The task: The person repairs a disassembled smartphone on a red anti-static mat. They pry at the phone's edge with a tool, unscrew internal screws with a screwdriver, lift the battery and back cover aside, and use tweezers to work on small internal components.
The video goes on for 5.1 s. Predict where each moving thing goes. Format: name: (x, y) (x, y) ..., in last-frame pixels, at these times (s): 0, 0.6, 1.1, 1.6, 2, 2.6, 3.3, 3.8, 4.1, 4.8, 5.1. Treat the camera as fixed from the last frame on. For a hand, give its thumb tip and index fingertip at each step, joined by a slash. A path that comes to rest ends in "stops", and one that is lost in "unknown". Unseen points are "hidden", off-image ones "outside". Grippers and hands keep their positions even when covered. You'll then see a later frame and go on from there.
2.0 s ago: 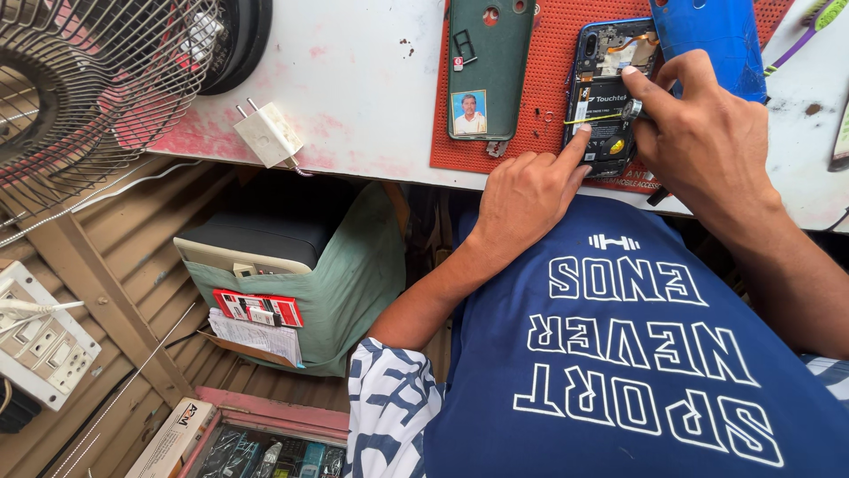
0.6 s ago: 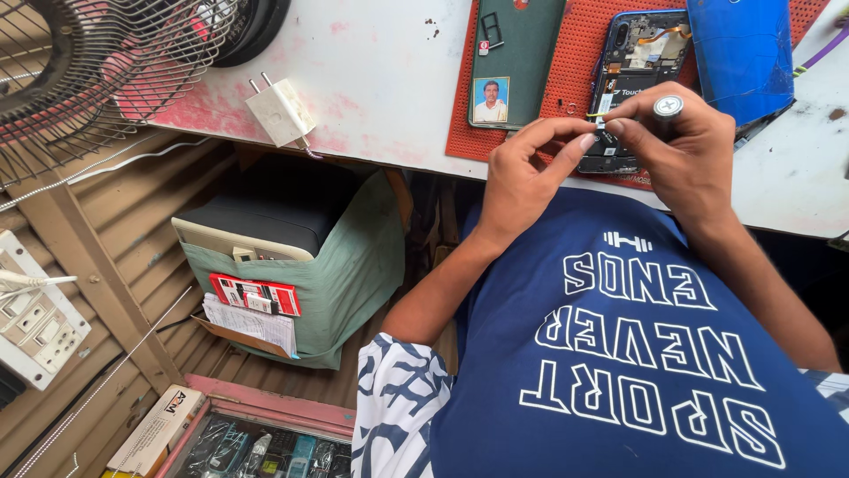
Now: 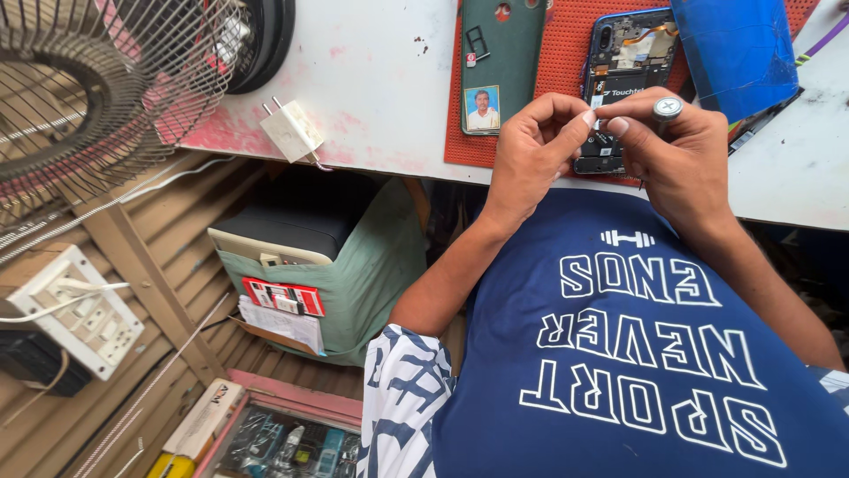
precision screwdriver with silver cap: (666, 112) (651, 126) (655, 126) (705, 100) (674, 113) (662, 115) (629, 122) (626, 126) (626, 126) (648, 54) (646, 50)
small flex cable part: (596, 119) (593, 128) (596, 136) (636, 114) (620, 124) (613, 127) hidden hidden hidden (602, 74) (603, 72)
left hand: (586, 118)/(591, 118) (598, 128)/(594, 129) (595, 135)/(598, 138) (587, 103)/(578, 72) (575, 102)/(572, 82) (574, 97)/(573, 82) (591, 101)/(578, 78) (595, 94)/(579, 74) (593, 94)/(581, 67) (595, 91)/(586, 66) (596, 90)/(587, 62)
right hand: (614, 124)/(604, 113) (624, 135)/(623, 112) (623, 136)/(624, 121) (650, 115)/(658, 111) (636, 125)/(643, 118) (631, 128)/(639, 118) (629, 132)/(639, 120) (628, 136)/(641, 129) (628, 138)/(640, 129) (632, 71)/(629, 57) (632, 65)/(628, 55)

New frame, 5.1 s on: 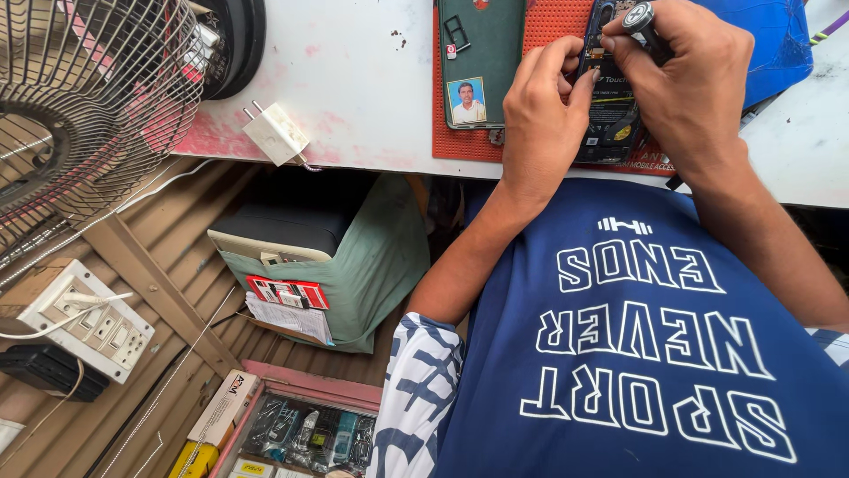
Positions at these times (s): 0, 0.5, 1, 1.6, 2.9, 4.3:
precision screwdriver with silver cap: (642, 27) (641, 28) (643, 30) (682, 33) (686, 18) (612, 31)
right hand: (627, 45)/(623, 33) (626, 41)/(622, 31) (639, 44)/(625, 32) (662, 46)/(657, 36) (672, 45)/(669, 25) (608, 53)/(624, 41)

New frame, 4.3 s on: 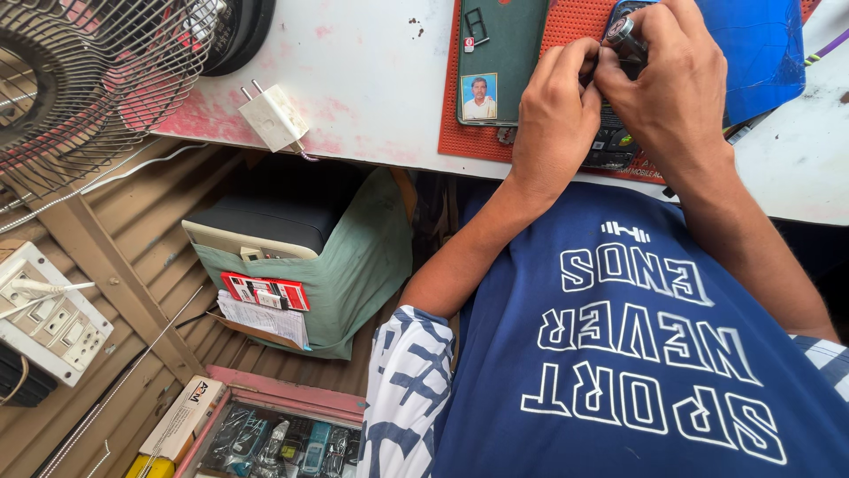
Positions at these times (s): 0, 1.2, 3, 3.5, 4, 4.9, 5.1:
black tweezers: hidden hidden (702, 68) outside outside (843, 119) (695, 105)
left hand: (599, 77)/(595, 41) (601, 80)/(593, 53) (607, 74)/(596, 46) (602, 58)/(593, 32) (598, 73)/(589, 49) (596, 86)/(590, 59) (596, 86)/(589, 58)

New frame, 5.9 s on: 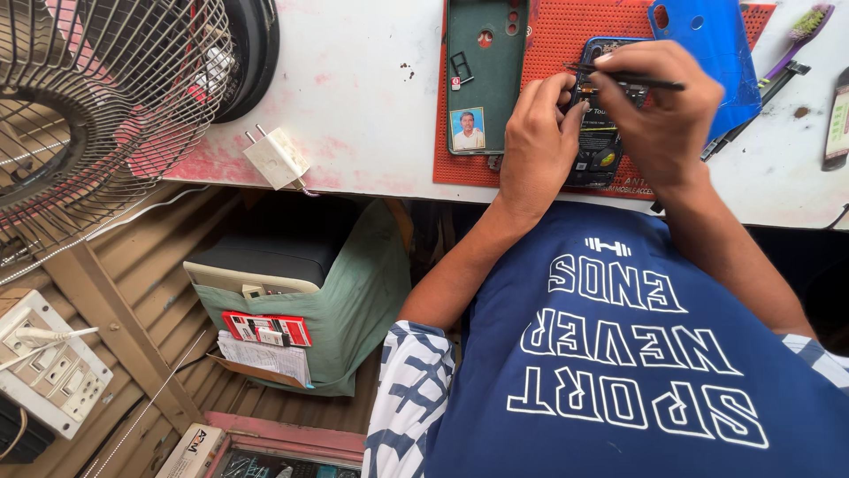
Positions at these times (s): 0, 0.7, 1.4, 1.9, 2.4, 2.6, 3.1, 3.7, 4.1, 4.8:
black tweezers: (629, 78) (727, 87) (784, 123) (676, 144) (653, 134) (644, 86) (609, 75) (601, 82) (605, 86) (592, 87)
small flex cable part: (585, 92) (613, 95) (615, 124) (622, 130) (607, 125) (601, 84) (583, 89) (584, 91) (584, 93) hidden
left hand: (582, 103)/(571, 77) (605, 111)/(596, 91) (612, 126)/(613, 122) (607, 137)/(609, 135) (589, 140)/(579, 120) (583, 121)/(560, 87) (583, 108)/(569, 86) stops
right hand: (605, 78)/(615, 63) (709, 82)/(714, 80) (725, 121)/(718, 113) (627, 130)/(644, 122) (611, 123)/(623, 116) (613, 91)/(621, 83) (599, 82)/(602, 70) (599, 90)/(594, 76) (609, 92)/(599, 76) (595, 89)/(592, 79)

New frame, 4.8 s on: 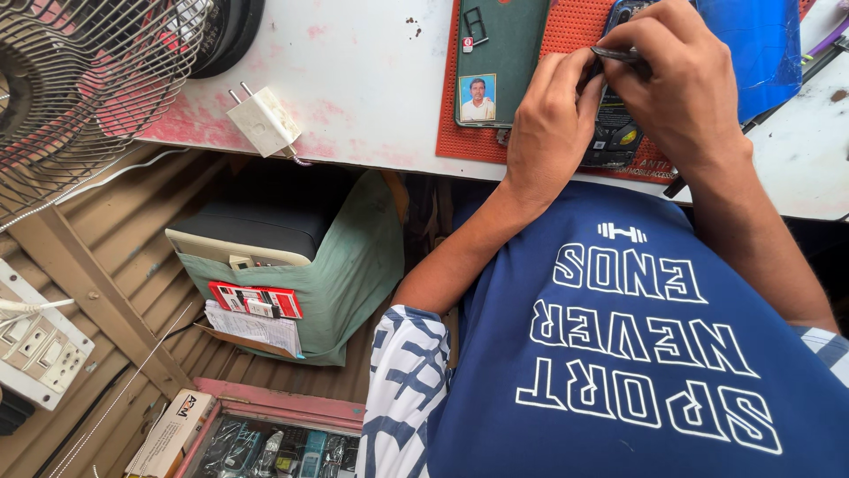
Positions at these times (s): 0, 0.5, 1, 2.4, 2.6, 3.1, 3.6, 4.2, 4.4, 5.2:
black tweezers: (618, 54) (638, 42) (633, 53) (705, 48) (702, 51) (695, 55) (685, 57) (684, 66) stops
right hand: (620, 58)/(619, 45) (624, 48)/(623, 42) (626, 51)/(620, 37) (657, 43)/(694, 32) (657, 43)/(694, 30) (648, 48)/(685, 36) (640, 50)/(678, 39) (641, 55)/(676, 48) stops

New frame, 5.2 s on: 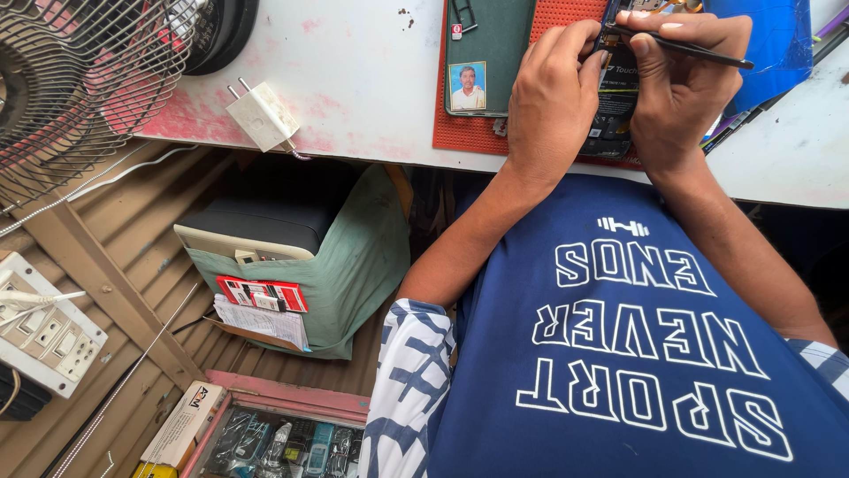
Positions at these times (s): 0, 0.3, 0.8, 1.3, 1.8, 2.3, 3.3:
black tweezers: (682, 46) (687, 43) (687, 42) (686, 42) (779, 51) (776, 130) (783, 130)
left hand: (601, 53)/(595, 27) (602, 52)/(596, 24) (602, 50)/(597, 24) (601, 50)/(596, 24) (606, 50)/(602, 25) (509, 92)/(504, 72) (604, 100)/(602, 92)
right hand: (637, 36)/(671, 27) (641, 33)/(676, 24) (641, 31)/(675, 21) (642, 34)/(673, 26) (734, 43)/(775, 35) (740, 116)/(778, 116) (727, 118)/(751, 118)

